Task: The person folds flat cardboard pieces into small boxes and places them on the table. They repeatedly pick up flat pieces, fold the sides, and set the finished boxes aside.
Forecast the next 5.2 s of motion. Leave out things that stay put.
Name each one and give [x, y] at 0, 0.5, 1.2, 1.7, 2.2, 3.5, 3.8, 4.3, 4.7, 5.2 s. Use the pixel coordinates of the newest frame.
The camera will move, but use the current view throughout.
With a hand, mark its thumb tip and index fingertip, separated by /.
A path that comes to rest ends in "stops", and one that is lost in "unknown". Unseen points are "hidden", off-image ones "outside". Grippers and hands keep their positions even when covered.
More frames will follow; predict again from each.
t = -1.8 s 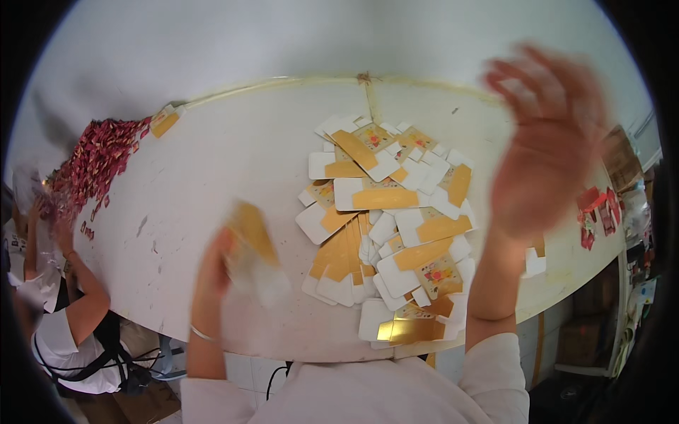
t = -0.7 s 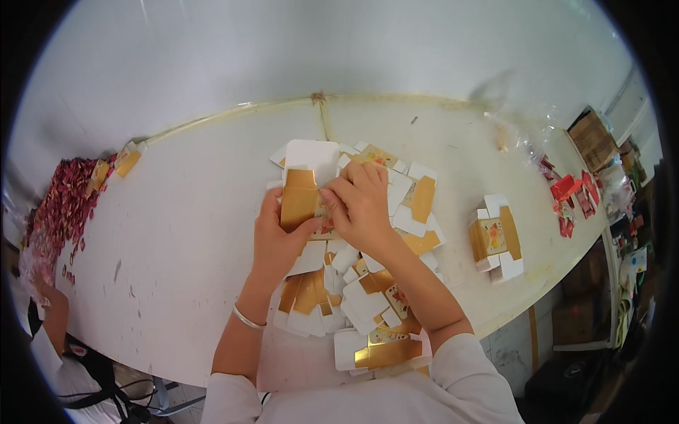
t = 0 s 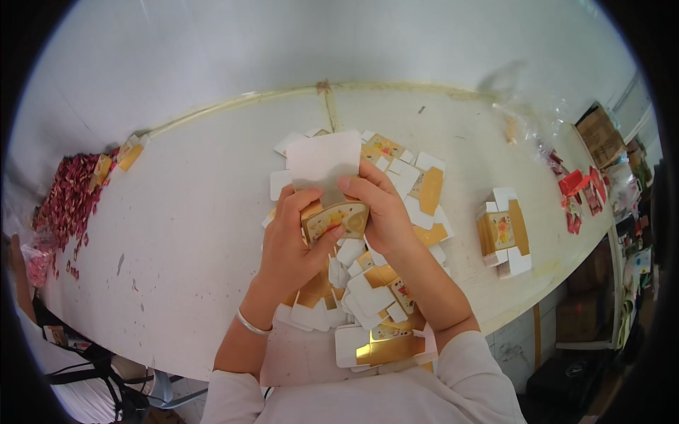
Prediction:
gold printed cardboard box: [333, 210] [309, 220] [300, 230] [141, 170] [85, 200] stops
gold printed cardboard box: hidden hidden hidden [337, 213] [343, 162] [323, 168] [330, 172] [330, 194] [316, 203] [322, 216]
left hand: [336, 228]/[316, 190] [311, 208]/[284, 179] [303, 208]/[287, 184] [121, 170]/[115, 174] [292, 191]/[273, 162] [326, 199]/[300, 154] [339, 207]/[305, 149] [335, 209]/[314, 181] [316, 196]/[289, 168] [329, 212]/[305, 156]
right hand: [348, 179]/[330, 155] [339, 192]/[315, 186] [316, 212]/[298, 195] [348, 184]/[348, 160] [366, 171]/[366, 164] [327, 179]/[336, 175] [325, 194]/[332, 169] [356, 156]/[336, 136] [341, 180]/[319, 170] [330, 181]/[318, 169]

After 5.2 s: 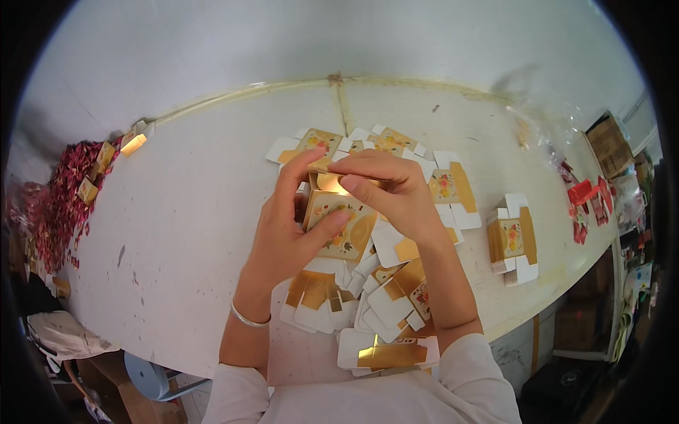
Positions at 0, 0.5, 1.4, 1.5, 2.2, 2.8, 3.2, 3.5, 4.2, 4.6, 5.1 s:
gold printed cardboard box: [339, 220] [332, 218] [107, 150] stops
gold printed cardboard box: [313, 145] [313, 145] [311, 154] [318, 151] [325, 161] [327, 174] [334, 196] [335, 202] [323, 215] [322, 215] [301, 216]
gold printed cardboard box: [308, 179] [308, 179] [308, 179] [308, 179] [308, 179] [308, 179] [308, 179] [308, 179] [308, 179] [308, 179] [325, 171]
left hand: [345, 214]/[321, 154] [338, 204]/[318, 157] [216, 152]/[206, 144] [263, 159]/[244, 145] [342, 213]/[327, 164] [324, 197]/[303, 143] [352, 214]/[307, 148] [344, 218]/[324, 178] [338, 207]/[308, 151] [335, 203]/[314, 158] [276, 173]/[266, 167]
right hand: [348, 181]/[335, 168] [338, 188]/[323, 171] [322, 174]/[328, 146] [318, 173]/[324, 154] [338, 177]/[347, 124] [340, 175]/[345, 171] [371, 169]/[381, 132] [358, 165]/[341, 142] [345, 178]/[327, 161] [346, 183]/[326, 166] [346, 173]/[335, 150]

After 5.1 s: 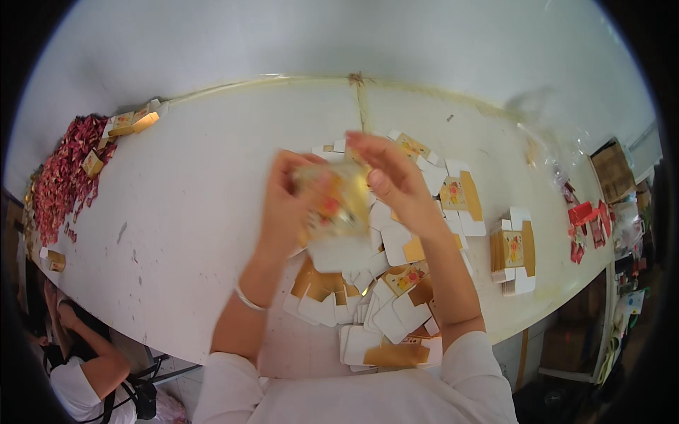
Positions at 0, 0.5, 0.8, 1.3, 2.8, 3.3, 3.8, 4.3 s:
gold printed cardboard box: [333, 206] [104, 159] stops
gold printed cardboard box: [339, 167] [358, 160] [351, 148] [370, 168] [361, 204] [360, 207] [358, 208] [253, 153]
left hand: [298, 162]/[288, 155] [255, 160]/[241, 137] [332, 161]/[323, 140] [348, 180]/[311, 119] [354, 178]/[343, 170] [366, 201]/[351, 151] [371, 206]/[351, 143] [218, 148]/[229, 139]
right hand: [370, 169]/[361, 146] [369, 178]/[372, 165] [381, 143]/[375, 141] [394, 160]/[400, 120] [393, 171]/[384, 163] [371, 171]/[357, 159] [374, 176]/[358, 161] [395, 153]/[392, 136]

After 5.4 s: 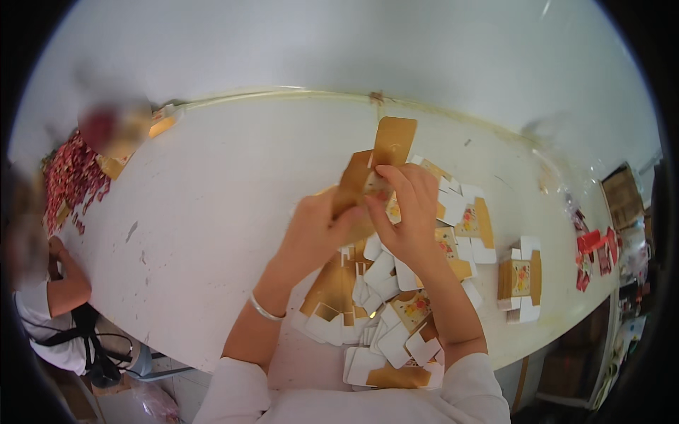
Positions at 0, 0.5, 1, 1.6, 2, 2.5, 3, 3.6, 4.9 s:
gold printed cardboard box: [373, 182] [389, 176] [400, 174] [415, 199] [400, 213] [390, 205] [383, 202] [382, 209] [364, 255]
left hand: [355, 208]/[354, 199] [388, 223]/[373, 163] [387, 206]/[372, 158] [402, 221]/[391, 161] [397, 218]/[377, 189] [389, 218]/[368, 169] [388, 212]/[374, 170] [377, 195]/[360, 188] [367, 235]/[371, 203]
right hand: [375, 199]/[385, 163] [399, 193]/[411, 162] [407, 179]/[413, 165] [456, 162]/[433, 150] [428, 185]/[418, 162] [418, 180]/[394, 170] [405, 193]/[381, 178] [403, 187]/[385, 185] [406, 222]/[390, 206]

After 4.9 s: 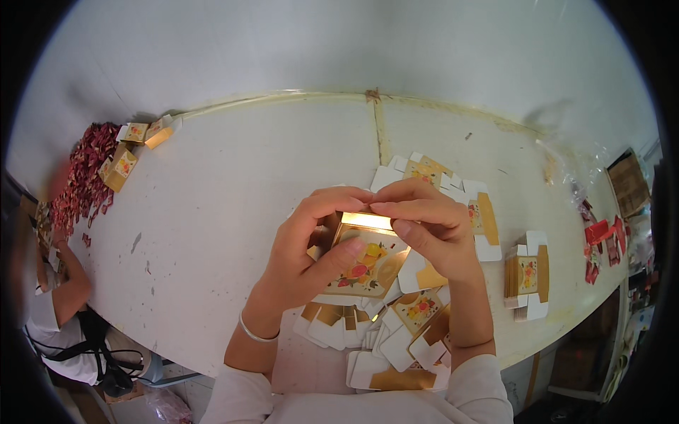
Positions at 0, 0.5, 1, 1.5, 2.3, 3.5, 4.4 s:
gold printed cardboard box: [363, 258] [222, 130] [139, 165] stops
gold printed cardboard box: [283, 237] [283, 237] [327, 219] [349, 228] [374, 201] [366, 221] [355, 224]
left hand: [357, 240]/[358, 208] [184, 147]/[181, 152] [359, 238]/[344, 208] [351, 222]/[341, 213] [359, 202]/[340, 163] [365, 233]/[361, 182] [362, 213]/[345, 186]
right hand: [397, 225]/[378, 210] [392, 189]/[390, 157] [363, 236]/[355, 206] [368, 213]/[361, 200] [400, 188]/[412, 156] [417, 191]/[416, 148] [399, 199]/[386, 189]

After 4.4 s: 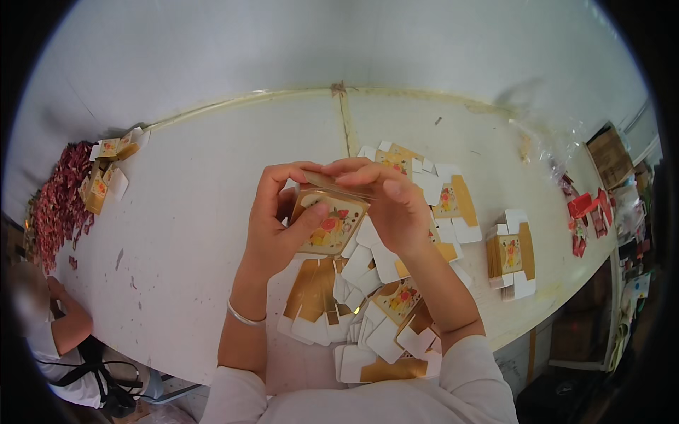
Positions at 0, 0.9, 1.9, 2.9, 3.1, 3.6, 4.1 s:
gold printed cardboard box: [329, 219] [324, 220] [107, 160] stops
gold printed cardboard box: [395, 167] [395, 167] [400, 147] [375, 202] [352, 166] [355, 186] [390, 183]
left hand: [328, 207]/[308, 181] [323, 196]/[313, 169] [351, 188]/[315, 146] [345, 204]/[344, 170] [328, 187]/[318, 162] [358, 215]/[310, 150] [372, 218]/[333, 146]
right hand: [364, 190]/[349, 180] [342, 200]/[325, 174] [405, 146]/[402, 147] [404, 181]/[398, 171] [386, 179]/[382, 149] [353, 197]/[363, 188] [412, 157]/[390, 141]

